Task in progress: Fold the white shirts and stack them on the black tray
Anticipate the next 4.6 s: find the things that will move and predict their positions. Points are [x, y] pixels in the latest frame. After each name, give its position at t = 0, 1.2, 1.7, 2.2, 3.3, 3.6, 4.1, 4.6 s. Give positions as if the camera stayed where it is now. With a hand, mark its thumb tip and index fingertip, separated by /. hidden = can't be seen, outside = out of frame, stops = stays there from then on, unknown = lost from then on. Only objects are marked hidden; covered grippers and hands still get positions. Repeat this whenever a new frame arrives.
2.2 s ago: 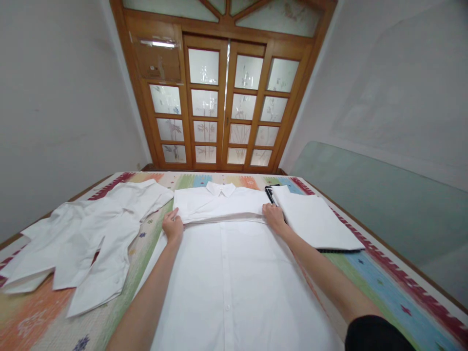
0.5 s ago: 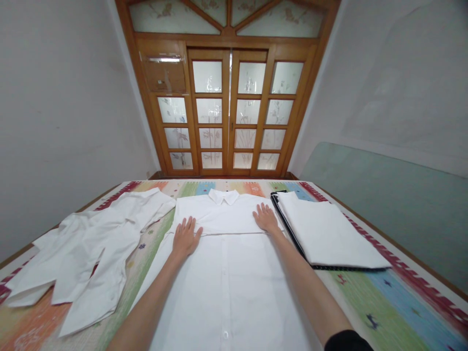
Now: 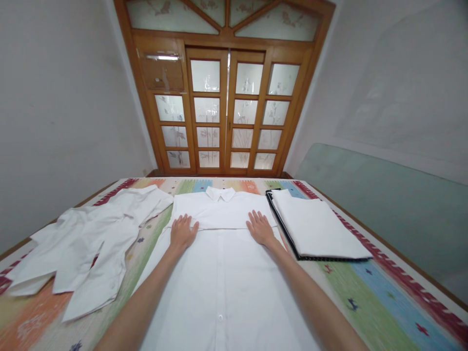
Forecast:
left hand: [196, 224]/[191, 219] [180, 213]/[172, 205] [178, 210]/[175, 210] unknown
right hand: [248, 223]/[249, 214] [249, 223]/[251, 215] [252, 221]/[258, 214] [252, 222]/[263, 215] [249, 206]/[258, 200] [249, 218]/[254, 210] [252, 240]/[254, 227] [257, 270]/[254, 249]

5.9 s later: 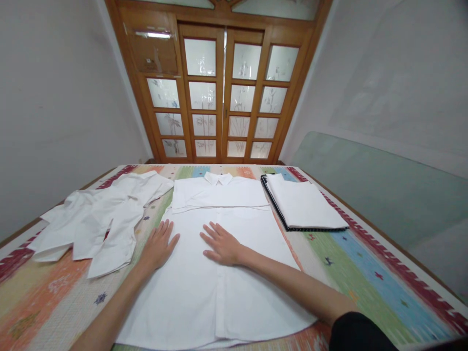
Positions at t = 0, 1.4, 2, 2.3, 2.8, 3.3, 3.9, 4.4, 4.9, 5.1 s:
white collared button-up shirt: [219, 241] [220, 240] [221, 242] [220, 244] [220, 247] [220, 248] [219, 254] [219, 259] stops
left hand: [176, 237]/[172, 224] [162, 220]/[159, 216] [166, 217]/[164, 213] [160, 222]/[159, 220] [156, 237]/[159, 227] [158, 238]/[154, 241] [155, 231]/[152, 238] [158, 232]/[153, 237] [151, 239]/[146, 241] [149, 240]/[144, 245]
right hand: [205, 255]/[201, 234] [272, 226]/[271, 218] [276, 223]/[277, 220] [280, 224]/[280, 222] [278, 230]/[273, 225] [277, 226]/[277, 228] [277, 224]/[280, 230] [275, 223]/[277, 228] [280, 228]/[280, 235] [280, 228]/[282, 236]

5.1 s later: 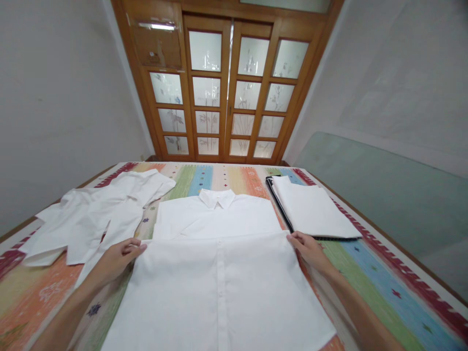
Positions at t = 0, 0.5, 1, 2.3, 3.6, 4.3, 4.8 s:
white collared button-up shirt: [220, 265] [220, 264] [220, 265] [220, 260] [219, 254] [220, 259] [220, 265]
left hand: [147, 246]/[142, 250] [152, 245]/[145, 250] [145, 259]/[137, 256] [144, 237]/[142, 226] [148, 250]/[145, 249] [146, 256]/[143, 248] [146, 262]/[141, 257]
right hand: [288, 236]/[290, 244] [284, 237]/[286, 243] [286, 245]/[292, 248] [286, 232]/[282, 227] [286, 243]/[287, 235] [289, 248]/[291, 242] [289, 249]/[290, 239]

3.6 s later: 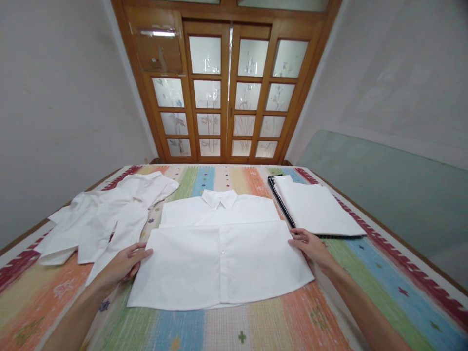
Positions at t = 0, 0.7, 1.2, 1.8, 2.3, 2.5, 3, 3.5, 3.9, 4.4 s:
white collared button-up shirt: [222, 253] [223, 257] [224, 263] [223, 266] [223, 261] [222, 237] [220, 235] [220, 235] [220, 233] [221, 238]
left hand: [154, 249]/[151, 248] [153, 254]/[149, 247] [153, 260]/[147, 256] [150, 270]/[135, 277] unknown
right hand: [289, 241]/[290, 233] [292, 246]/[294, 240] [292, 247]/[293, 237] [295, 253]/[303, 256] [301, 243]/[305, 241] [293, 220]/[296, 220] [291, 226]/[288, 223] [289, 246]/[291, 236] [294, 246]/[297, 236] [293, 251]/[297, 244]

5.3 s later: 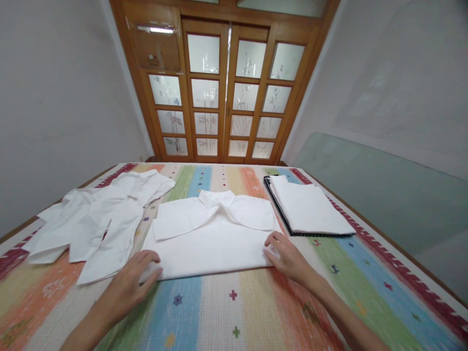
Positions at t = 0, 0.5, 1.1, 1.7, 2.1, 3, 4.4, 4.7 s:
left hand: [160, 271]/[160, 265] [220, 260]/[221, 235] [197, 250]/[193, 233] [187, 222]/[182, 212] [216, 217]/[218, 206] [181, 213]/[176, 204] unknown
right hand: [268, 251]/[265, 249] [220, 263]/[215, 238] [246, 240]/[249, 224] [251, 216]/[258, 206] [222, 213]/[221, 202] [253, 207]/[260, 200] [266, 203]/[267, 207] [269, 203]/[269, 207]

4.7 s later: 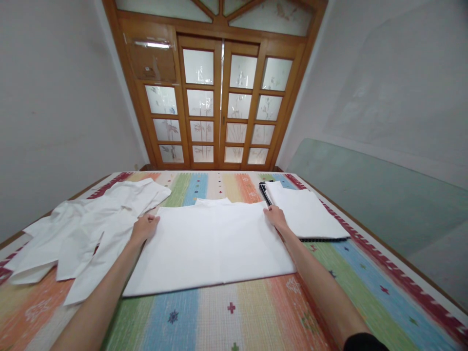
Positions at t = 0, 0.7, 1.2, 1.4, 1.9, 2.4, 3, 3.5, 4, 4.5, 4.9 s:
left hand: [157, 217]/[156, 221] [158, 221]/[154, 223] [206, 216]/[207, 211] [210, 221]/[213, 212] [201, 217]/[200, 208] [187, 216]/[184, 209] [183, 217]/[178, 209] [175, 217]/[168, 211] [184, 222]/[179, 215] [210, 236]/[210, 224] [211, 251]/[212, 234]
right hand: [265, 209]/[266, 213] [269, 212]/[264, 208] [220, 208]/[218, 202] [211, 218]/[209, 210] [224, 217]/[225, 208] [236, 215]/[238, 207] [242, 214]/[245, 206] [243, 214]/[246, 206] [243, 216]/[239, 211] [212, 234]/[212, 221] [212, 277]/[211, 240]

